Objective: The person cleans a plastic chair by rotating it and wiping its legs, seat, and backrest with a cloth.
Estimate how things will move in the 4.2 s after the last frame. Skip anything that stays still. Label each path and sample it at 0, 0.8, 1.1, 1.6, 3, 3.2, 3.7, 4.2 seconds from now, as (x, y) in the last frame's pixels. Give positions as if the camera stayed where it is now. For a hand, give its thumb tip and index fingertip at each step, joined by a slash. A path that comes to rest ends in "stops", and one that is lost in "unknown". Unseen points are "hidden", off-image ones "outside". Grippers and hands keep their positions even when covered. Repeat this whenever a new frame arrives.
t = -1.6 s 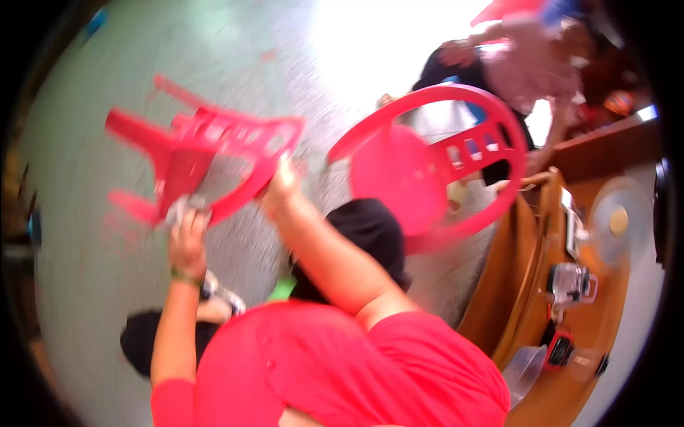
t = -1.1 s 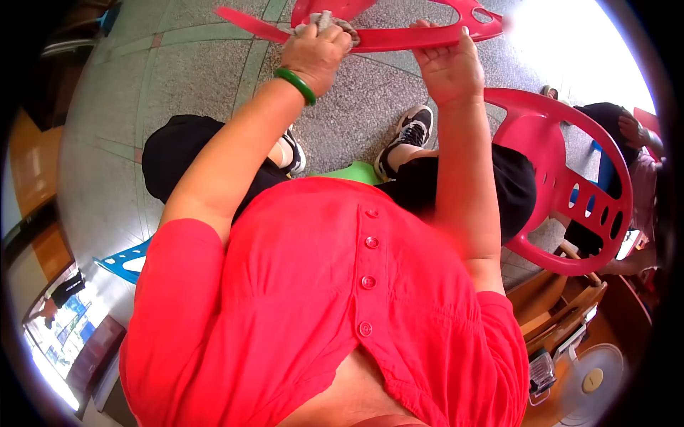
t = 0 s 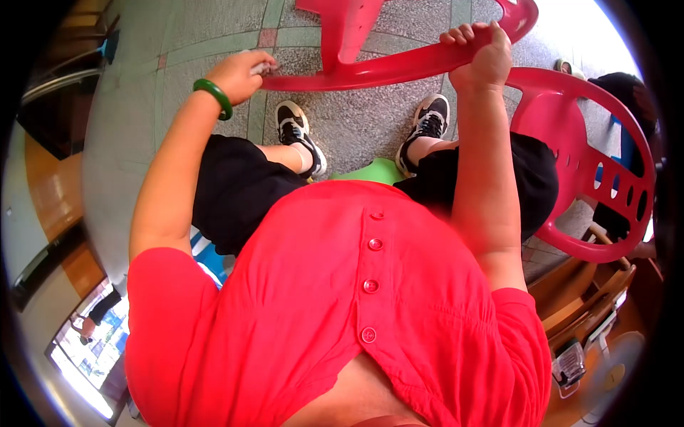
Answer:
red plastic chair: (358, 37) (360, 22) (338, 29) (336, 35) (327, 35) (327, 37) (332, 35) (351, 34)
grey-white cloth: (262, 66) (324, 42) (270, 62) outside (159, 89) (156, 75) (248, 19) (330, 39)
left hand: (255, 76)/(271, 64) (330, 76)/(341, 66) (256, 64)/(268, 49) (295, 5)/outside (156, 71)/(147, 60) (144, 32)/(140, 30) outside (333, 54)/(333, 46)
right hand: (493, 26)/(478, 30) (491, 23)/(473, 28) (485, 30)/(471, 35) (483, 37)/(469, 41) (480, 34)/(466, 37) stops

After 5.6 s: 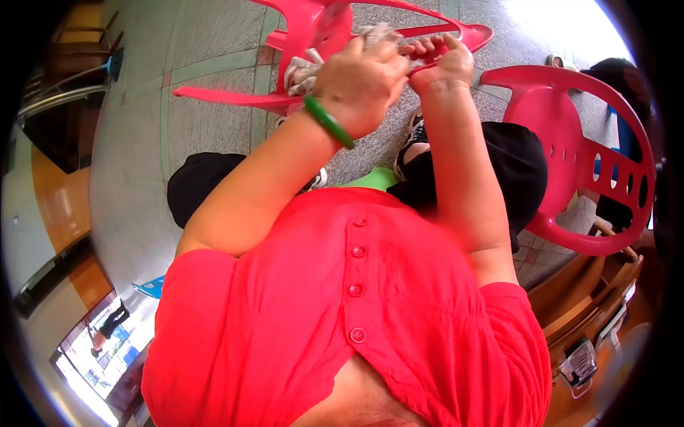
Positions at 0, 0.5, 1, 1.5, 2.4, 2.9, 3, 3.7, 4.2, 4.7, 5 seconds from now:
red plastic chair: (326, 34) (320, 44) (328, 52) (336, 36) (326, 37) (329, 33) (331, 34) (363, 35) (366, 29) outside (369, 10)
grey-white cloth: (342, 53) (379, 40) (249, 91) (316, 57) (218, 126) (273, 105) (252, 96) (283, 93) (183, 114) (296, 5) (309, 45)
left hand: (401, 78)/(398, 70) (410, 80)/(403, 74) (255, 97)/(252, 94) (295, 77)/(316, 62) (252, 142)/(254, 131) (305, 120)/(306, 113) (282, 113)/(282, 107) (312, 105)/(313, 100) (188, 108)/(183, 111) (311, 36)/(316, 14) (309, 64)/(324, 52)
right hand: (448, 34)/(439, 40) (440, 34)/(433, 41) (455, 28)/(446, 36) (465, 33)/(459, 39) (470, 29)/(459, 35) (468, 34)/(458, 40) (472, 34)/(460, 38) (472, 39)/(450, 40) (467, 27)/(450, 29) (459, 13)/(440, 14) (465, 25)/(451, 23)

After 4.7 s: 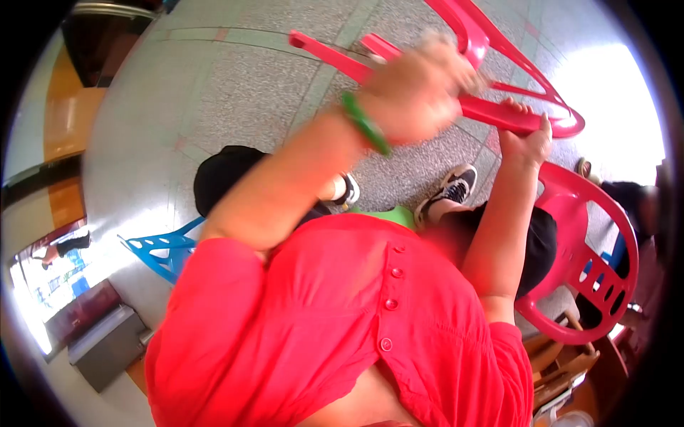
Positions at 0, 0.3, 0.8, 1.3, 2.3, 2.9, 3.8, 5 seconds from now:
red plastic chair: (476, 51) (472, 73) (468, 89) (464, 81) (464, 91) (452, 87) (505, 71) (413, 69)
grey-white cloth: (449, 56) (420, 86) (240, 61) (318, 39) (415, 143) (302, 39) (319, 132) (356, 169)
left hand: (448, 94)/(461, 76) (413, 104)/(429, 99) (238, 61)/(232, 49) (322, 28)/(311, 3) (397, 167)/(408, 150) (305, 42)/(294, 32) (306, 113)/(306, 99) (360, 134)/(361, 123)
right hand: (543, 117)/(530, 111) (541, 127)/(533, 121) (547, 129)/(538, 126) (550, 123)/(535, 121) (545, 121)/(531, 127) (545, 120)/(530, 127) (443, 103)/(461, 96) (497, 117)/(501, 122)

